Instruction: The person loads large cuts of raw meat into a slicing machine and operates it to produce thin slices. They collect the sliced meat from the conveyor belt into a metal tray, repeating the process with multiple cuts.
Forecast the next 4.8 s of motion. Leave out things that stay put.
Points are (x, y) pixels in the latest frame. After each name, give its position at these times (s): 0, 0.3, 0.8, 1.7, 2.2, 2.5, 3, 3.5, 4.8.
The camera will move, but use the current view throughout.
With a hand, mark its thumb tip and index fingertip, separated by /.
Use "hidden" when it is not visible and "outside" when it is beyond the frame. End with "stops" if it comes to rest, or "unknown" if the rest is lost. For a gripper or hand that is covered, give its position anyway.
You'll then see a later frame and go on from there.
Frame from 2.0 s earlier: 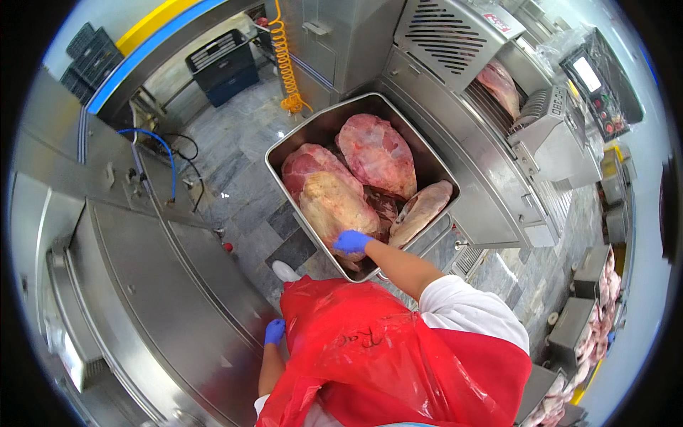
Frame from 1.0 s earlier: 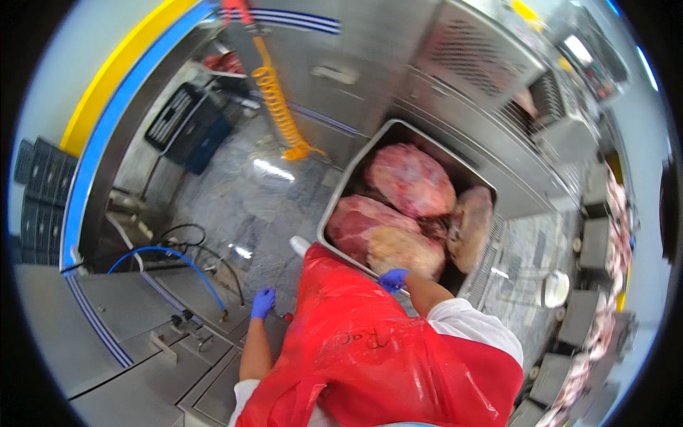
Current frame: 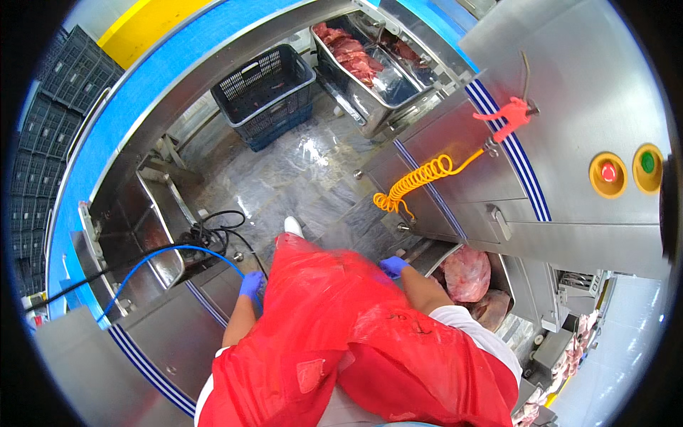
left hand: (261, 273)/(264, 277) (233, 222)/(236, 226) (257, 159)/(256, 165) (300, 55)/(299, 58) (336, 7)/(337, 6) (332, 10)/(335, 9) stops
right hand: (379, 266)/(380, 271) (366, 218)/(364, 224) (372, 210)/(370, 216) (364, 201)/(360, 207) (385, 135)/(380, 139) (374, 131)/(369, 134) (355, 131)/(349, 134) (376, 137)/(371, 140) (448, 55)/(449, 64)

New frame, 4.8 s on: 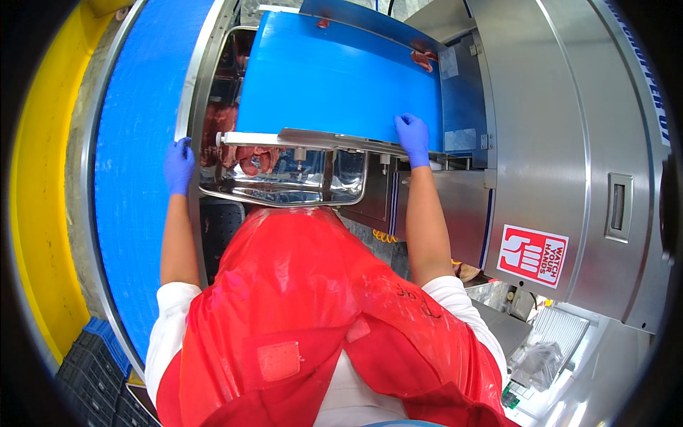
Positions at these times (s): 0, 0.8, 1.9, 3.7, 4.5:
small red meat slice: (423, 61) (423, 61) (326, 26) (220, 92) hidden
small clump of meat slices: hidden hidden hidden (414, 72) (221, 89)
right hand: (396, 117)/(397, 121) (424, 57)/(428, 61) (323, 38)/(334, 27) (224, 99)/(227, 97) (226, 95)/(229, 88)

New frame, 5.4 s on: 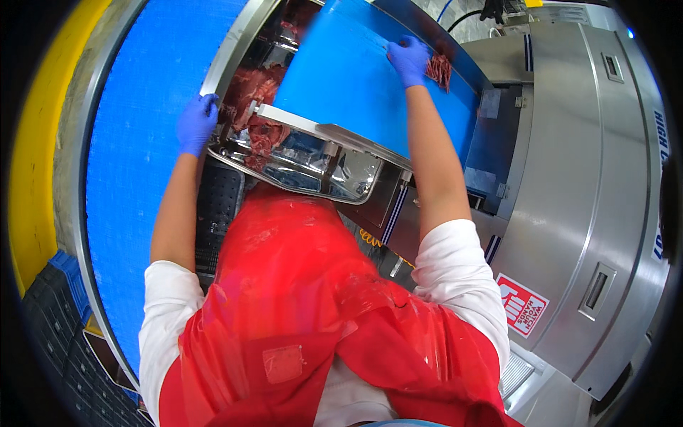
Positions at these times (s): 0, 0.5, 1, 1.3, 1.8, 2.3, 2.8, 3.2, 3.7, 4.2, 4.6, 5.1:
small clump of meat slices: (389, 52) (366, 39) (275, 63) (243, 78) hidden hidden hidden hidden hidden hidden hidden hidden
small clump of meat slices: hidden (465, 97) (465, 97) (465, 97) (465, 97) (429, 62) (346, 44) (238, 108) hidden hidden hidden hidden
right hand: (389, 47)/(401, 39) (360, 47)/(369, 34) (274, 77)/(272, 49) (246, 91)/(244, 63) (337, 44)/(345, 34) (423, 72)/(444, 68) (360, 53)/(364, 43) (282, 78)/(282, 56) (402, 125)/(404, 122) (410, 127)/(409, 128) stops

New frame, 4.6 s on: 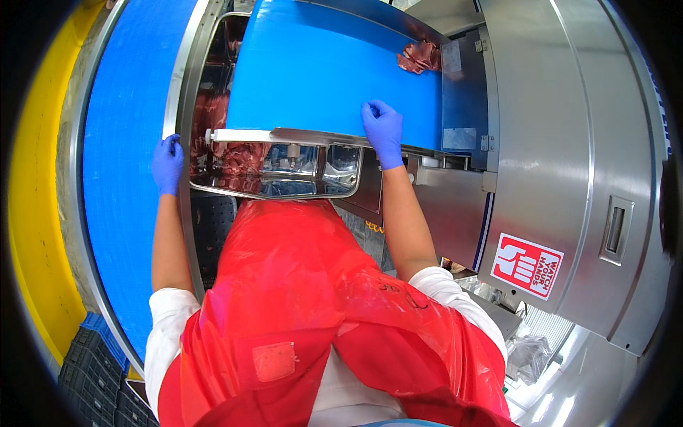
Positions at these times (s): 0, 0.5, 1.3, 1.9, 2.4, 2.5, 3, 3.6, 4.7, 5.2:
bunch of fatty meat slices: (419, 57) (419, 57) (419, 57) (323, 27) (257, 64) (244, 69) (222, 78) (220, 73) (286, 107) (313, 107)
left hand: (176, 143)/(176, 136) (176, 143)/(175, 137) (176, 145)/(175, 138) (177, 146)/(177, 138) (179, 142)/(178, 137) (179, 144)/(178, 138) (180, 142)/(180, 137) (287, 70)/(285, 53) (241, 44)/(237, 35) (215, 69)/(210, 48)
right hand: (365, 106)/(365, 108) (364, 105)/(365, 108) (381, 66)/(383, 64) (342, 39)/(349, 34) (298, 78)/(306, 58) (312, 61)/(315, 46) (290, 59)/(292, 44) (315, 39)/(305, 31) (327, 73)/(321, 64) (397, 80)/(369, 54)

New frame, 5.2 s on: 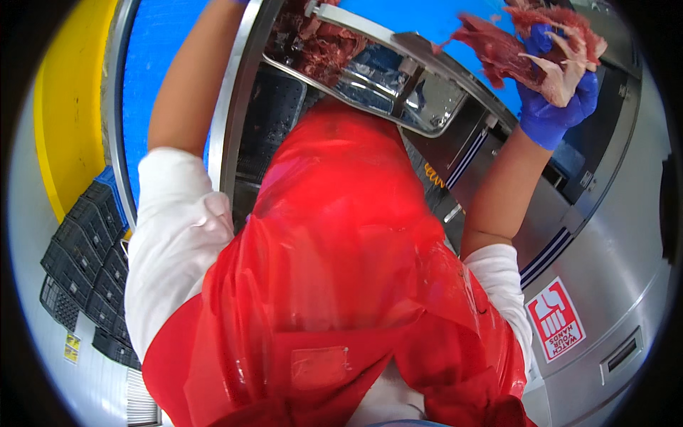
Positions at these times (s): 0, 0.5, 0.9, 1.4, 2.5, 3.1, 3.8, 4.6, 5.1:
bunch of fatty meat slices: (534, 51) (305, 44) (268, 104) (273, 106) hidden hidden hidden hidden hidden
bunch of red meat slices: (588, 86) (588, 86) (588, 86) outside outside hidden hidden hidden hidden
left hand: outside (267, 37)/(292, 25) (255, 108)/(257, 95) (272, 131)/(267, 121) (309, 70)/(310, 65) (353, 13)/(370, 4) (483, 48)/(492, 30) (468, 8)/outside (467, 23)/(450, 8)
right hand: (576, 76)/(556, 28) (312, 42)/(326, 24) (386, 33)/(399, 11) outside (523, 81)/(522, 80) (514, 77)/(513, 77) (428, 180)/(427, 176) (373, 236)/(367, 238) (381, 222)/(379, 222)

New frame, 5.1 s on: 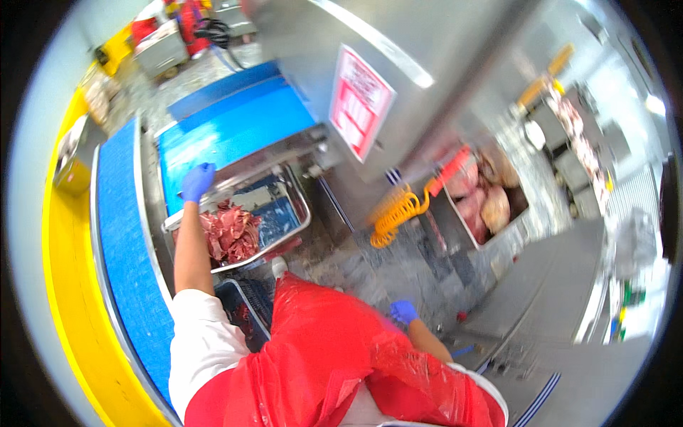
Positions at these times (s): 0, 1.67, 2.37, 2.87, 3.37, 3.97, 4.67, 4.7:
large fanned pile of meat slices: hidden (223, 98) (223, 98) (223, 98) (257, 111) (233, 124) (233, 131) (234, 131)
right hand: (390, 309)/(390, 312) (268, 134)/(269, 136) (262, 140)/(267, 140) (276, 132)/(282, 133) (279, 133)/(285, 134) (281, 131)/(286, 132) (309, 124)/(313, 127) (311, 124)/(315, 126)

